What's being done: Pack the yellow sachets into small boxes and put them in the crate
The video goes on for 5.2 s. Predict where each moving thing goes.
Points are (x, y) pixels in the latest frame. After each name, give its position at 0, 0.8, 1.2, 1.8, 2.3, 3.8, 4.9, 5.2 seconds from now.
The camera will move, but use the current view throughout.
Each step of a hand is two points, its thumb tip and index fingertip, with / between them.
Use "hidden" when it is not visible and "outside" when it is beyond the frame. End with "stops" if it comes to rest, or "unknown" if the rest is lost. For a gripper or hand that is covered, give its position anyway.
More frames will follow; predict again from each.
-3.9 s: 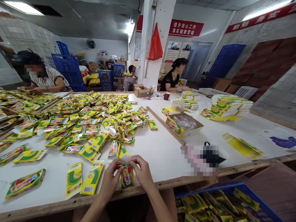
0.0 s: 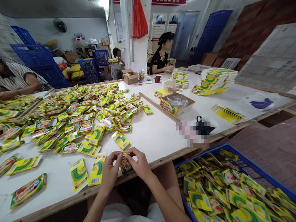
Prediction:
small yellow-green box: (97, 170) (106, 164) (122, 163) (123, 164) (122, 166) hidden hidden hidden
small yellow-green box: (121, 141) (121, 141) (121, 141) (121, 141) (121, 141) (117, 142) (129, 161) (128, 163)
left hand: (122, 156)/(123, 155) (110, 161)/(103, 153) (121, 164)/(113, 157) (119, 160)/(117, 154) (118, 160)/(118, 156) (125, 151)/(125, 148) (125, 155)/(125, 148) (125, 155)/(127, 152)
right hand: (127, 156)/(125, 155) (216, 169)/(215, 168) (126, 165)/(127, 154) (125, 155)/(122, 155) (123, 158)/(121, 156) (192, 164)/(191, 160) (133, 150)/(131, 148) (130, 153)/(128, 152)

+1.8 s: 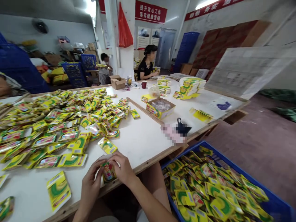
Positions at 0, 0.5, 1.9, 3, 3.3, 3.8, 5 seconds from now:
small yellow-green box: (107, 146) (107, 146) (104, 149) (115, 167) stops
left hand: (104, 167)/(103, 161) (103, 167)/(104, 163) (112, 157)/(112, 154) (110, 161)/(111, 154) (111, 161)/(113, 158) stops
right hand: (111, 161)/(107, 162) (108, 164)/(106, 163) (172, 162)/(172, 158) (120, 155)/(117, 153) (116, 158)/(114, 158) stops

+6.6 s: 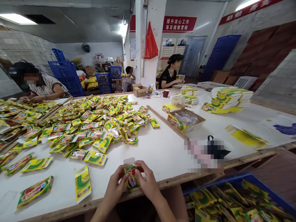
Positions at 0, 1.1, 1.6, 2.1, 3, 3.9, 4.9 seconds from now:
small yellow-green box: (105, 144) (105, 144) (105, 144) (116, 154) (129, 176) stops
left hand: (129, 172)/(131, 168) (130, 168)/(131, 167) (116, 155)/(114, 147) (119, 156)/(119, 154) (125, 171)/(124, 165) (128, 170)/(130, 168) (125, 172)/(127, 171)

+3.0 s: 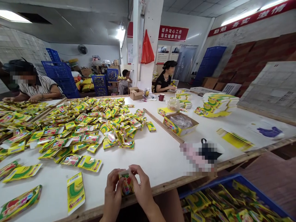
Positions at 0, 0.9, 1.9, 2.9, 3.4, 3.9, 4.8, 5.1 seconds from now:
small yellow-green box: (75, 192) (75, 192) (75, 192) (75, 192) (75, 192) (93, 183) (121, 184) (122, 183)
left hand: (122, 177)/(121, 171) (125, 176)/(127, 173) (122, 178)/(124, 177) (122, 180)/(124, 177) (111, 182)/(109, 169) (92, 189)/(91, 179) (119, 177)/(120, 173) (120, 175)/(120, 168)
right hand: (132, 172)/(129, 169) (130, 172)/(128, 175) (128, 174)/(125, 176) (128, 175)/(126, 176) unknown

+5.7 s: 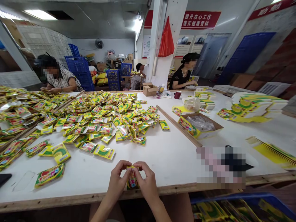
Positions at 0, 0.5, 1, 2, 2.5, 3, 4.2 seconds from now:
small yellow-green box: (132, 178) (133, 177) (133, 177) (142, 178) outside hidden hidden
small yellow-green box: (105, 152) (105, 152) (105, 152) (105, 152) (114, 160) (125, 169) (138, 177)
left hand: (131, 167)/(132, 165) (131, 165)/(131, 166) (131, 166)/(133, 166) (136, 172)/(135, 160) unknown
right hand: (135, 167)/(133, 166) (135, 164)/(134, 166) (136, 165)/(134, 167) (147, 175)/(145, 171) outside (206, 202)/(199, 197) (140, 169)/(137, 166)

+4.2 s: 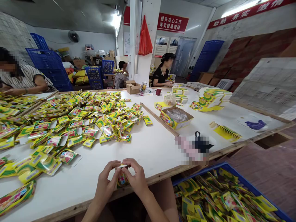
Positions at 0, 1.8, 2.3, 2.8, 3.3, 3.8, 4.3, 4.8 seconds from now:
small yellow-green box: (122, 176) (258, 217) hidden hidden hidden hidden hidden hidden
small yellow-green box: (68, 157) hidden (129, 179) (128, 177) (124, 176) (118, 178) (156, 183) hidden
small yellow-green box: hidden hidden hidden hidden hidden (106, 138) (106, 138) (115, 138)
right hand: (125, 167)/(122, 165) outside (145, 179)/(144, 169) (123, 169)/(121, 163) (124, 165)/(120, 163) (122, 162)/(120, 164) (167, 178)/(163, 175) (180, 202)/(175, 201)

